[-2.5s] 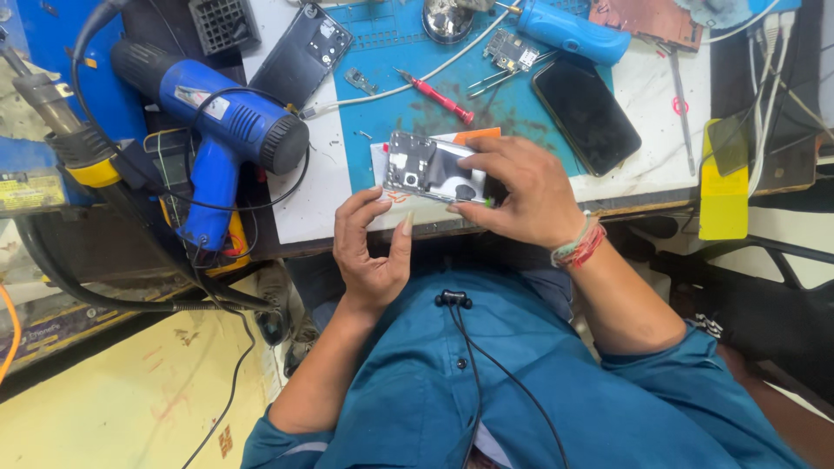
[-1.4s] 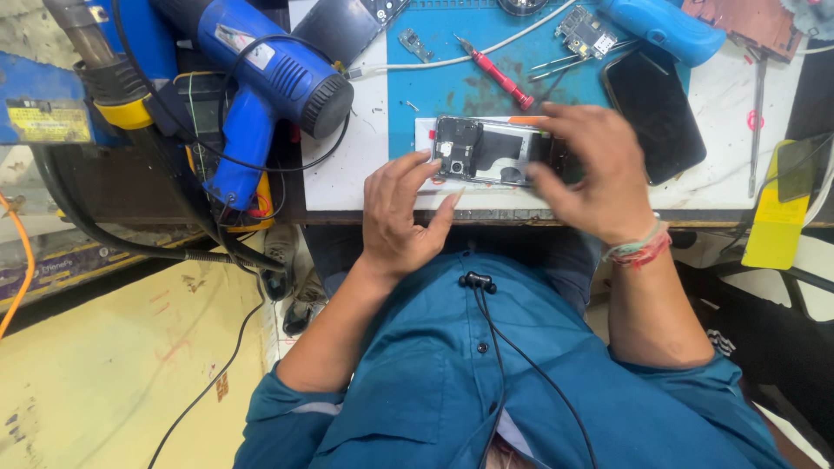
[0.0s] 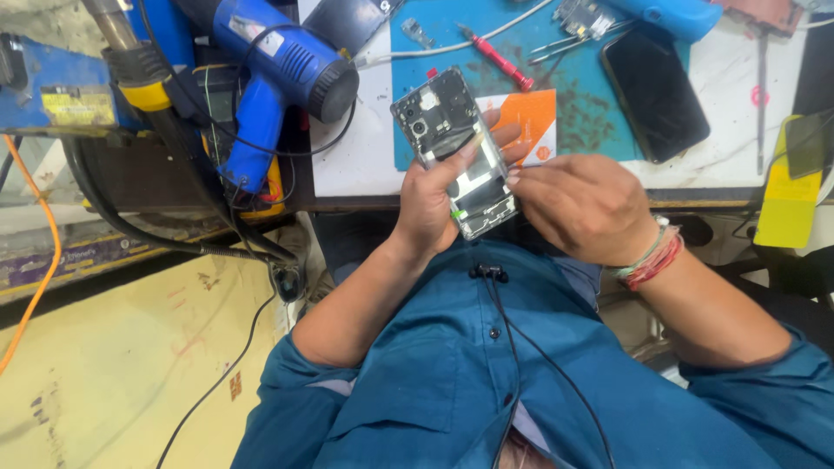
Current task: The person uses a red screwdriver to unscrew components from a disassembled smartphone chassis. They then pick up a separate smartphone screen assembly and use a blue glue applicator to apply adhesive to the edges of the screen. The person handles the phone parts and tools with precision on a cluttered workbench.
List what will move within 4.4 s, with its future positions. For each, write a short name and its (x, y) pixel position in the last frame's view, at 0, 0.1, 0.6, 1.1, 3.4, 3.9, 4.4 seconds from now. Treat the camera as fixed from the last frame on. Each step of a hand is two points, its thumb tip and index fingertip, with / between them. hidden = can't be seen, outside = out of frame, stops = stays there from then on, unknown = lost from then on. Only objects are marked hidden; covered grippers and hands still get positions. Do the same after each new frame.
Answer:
disassembled smartphone chassis: (453, 154) (451, 151) (454, 139) (460, 142) (433, 107) (433, 93) (435, 94)
left hand: (470, 141)/(494, 108) (463, 137)/(486, 103) (462, 122)/(493, 130) (457, 131)/(469, 107) (437, 115)/(443, 97) (430, 102)/(441, 88) (431, 104)/(441, 89)
right hand: (523, 194)/(515, 178) (516, 199)/(509, 185) (487, 221)/(468, 208) (489, 207)/(496, 170) unknown

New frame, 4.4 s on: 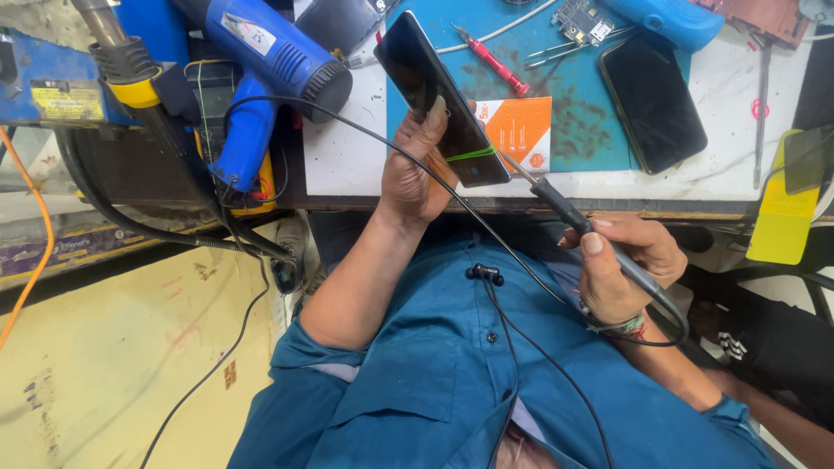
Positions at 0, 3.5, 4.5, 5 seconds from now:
disassembled smartphone chassis: (440, 102) (476, 87) (486, 144) (478, 134)
left hand: (436, 111)/(446, 97) (492, 95)/(505, 80) (381, 185)/(376, 144) (395, 196)/(393, 174)

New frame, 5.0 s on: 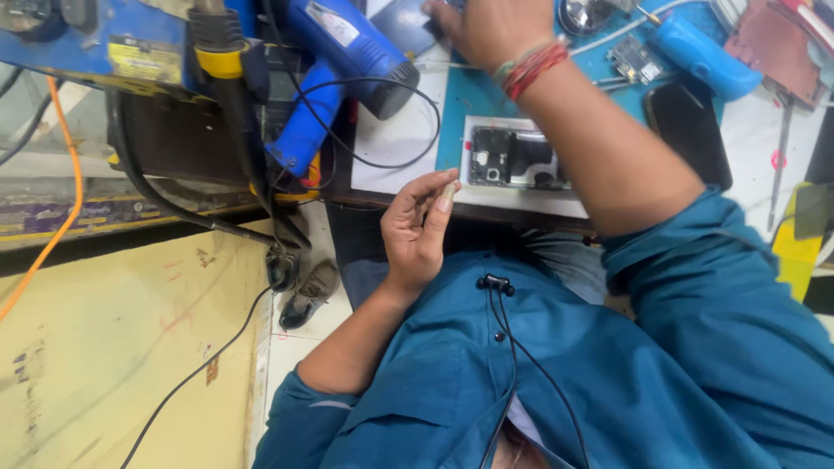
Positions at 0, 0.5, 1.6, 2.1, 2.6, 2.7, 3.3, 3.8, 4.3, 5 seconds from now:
phone back cover panel, black inside and light blue outside: (427, 25) (428, 23) (633, 97) (649, 110) (648, 128) (641, 116) (616, 101) (611, 132) (611, 143) (611, 161)
left hand: (446, 199)/(447, 178) (422, 172)/(421, 150) (665, 74)/(657, 80) (695, 91)/(684, 97) (680, 107)/(672, 119) (672, 91)/(655, 123) (641, 68)/(651, 141) (651, 135)/(662, 123) (648, 156)/(653, 142) (649, 172)/(642, 165)

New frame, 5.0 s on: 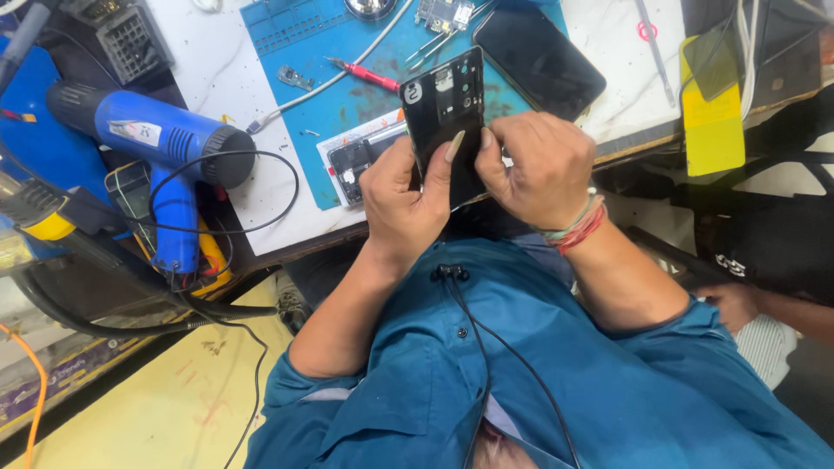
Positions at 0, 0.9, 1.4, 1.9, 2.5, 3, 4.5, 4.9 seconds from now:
phone back cover panel, black inside and light blue outside: (446, 130) (447, 219) (375, 183) (334, 189) (326, 179) (338, 176) (325, 140) (325, 148)
blue glue tool with metal tip: outside outside outside outside outside outside (514, 158) (422, 223)
left hand: (451, 141)/(445, 135) (411, 165)/(483, 184) (317, 168)/(406, 139) (273, 185)/(352, 137) (267, 178)/(343, 128) (276, 173)/(355, 125) (246, 140)/(333, 87) (245, 151)/(332, 96)
right hand: (482, 130)/(495, 135) (473, 184)/(466, 173) (478, 146)/(480, 133) (439, 154)/(417, 134) (533, 113)/(526, 107) (571, 104)/(569, 97) (534, 132)/(517, 122) (427, 237)/(432, 193)

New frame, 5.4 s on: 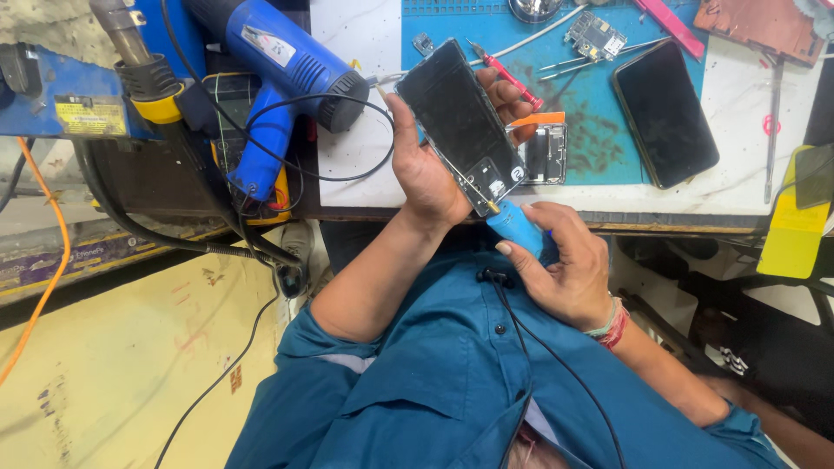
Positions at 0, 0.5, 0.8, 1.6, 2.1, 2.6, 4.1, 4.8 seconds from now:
phone back cover panel, black inside and light blue outside: (460, 126) (463, 125) (464, 124) (456, 114) (446, 111) (427, 96) (414, 98) (421, 103)
blue glue tool with metal tip: (520, 231) (523, 234) (524, 234) (523, 233) (518, 232) (517, 231) (519, 245) (520, 249)
left hand: (380, 98)/(489, 85) (385, 95)/(492, 81) (388, 94)/(493, 77) (375, 89)/(482, 68) (365, 92)/(466, 58) (336, 81)/(446, 42) (326, 72)/(431, 42) (335, 68)/(438, 47)
right hand: (503, 246)/(530, 209) (507, 249)/(531, 214) (507, 248)/(528, 213) (507, 249)/(531, 213) (504, 247)/(525, 213) (503, 246)/(527, 213) (505, 262)/(527, 225) (506, 267)/(528, 228)

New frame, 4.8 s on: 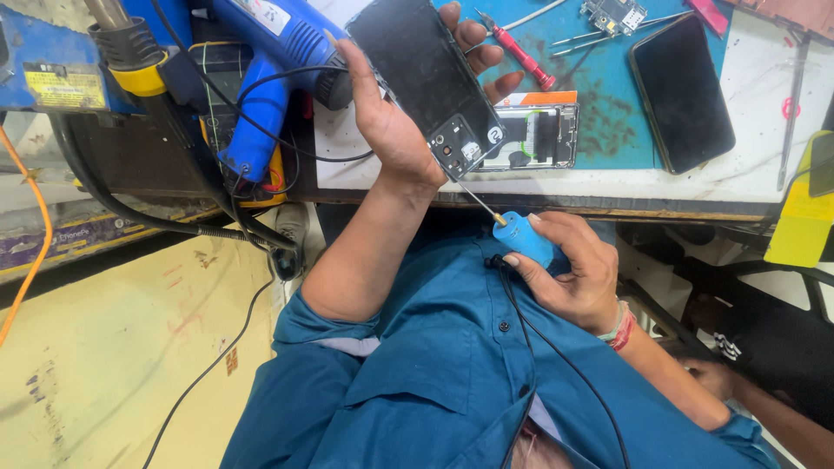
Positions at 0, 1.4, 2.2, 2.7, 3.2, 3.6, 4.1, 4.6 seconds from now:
phone back cover panel, black inside and light blue outside: (426, 85) (408, 77) (406, 78) (412, 80) (407, 79) stops
blue glue tool with metal tip: (526, 241) (538, 238) (530, 245) (530, 243) (540, 235) (534, 239) (543, 230) (534, 239)
left hand: (334, 44)/(447, 23) (311, 49)/(425, 16) (307, 50)/(426, 23) (314, 52)/(428, 24) (306, 54)/(420, 23) stops
right hand: (509, 258)/(533, 219) (521, 249)/(550, 218) (512, 259)/(539, 224) (511, 257)/(539, 222) (524, 247)/(556, 216) (517, 252)/(546, 223) (526, 240)/(558, 211) (518, 250)/(547, 221)

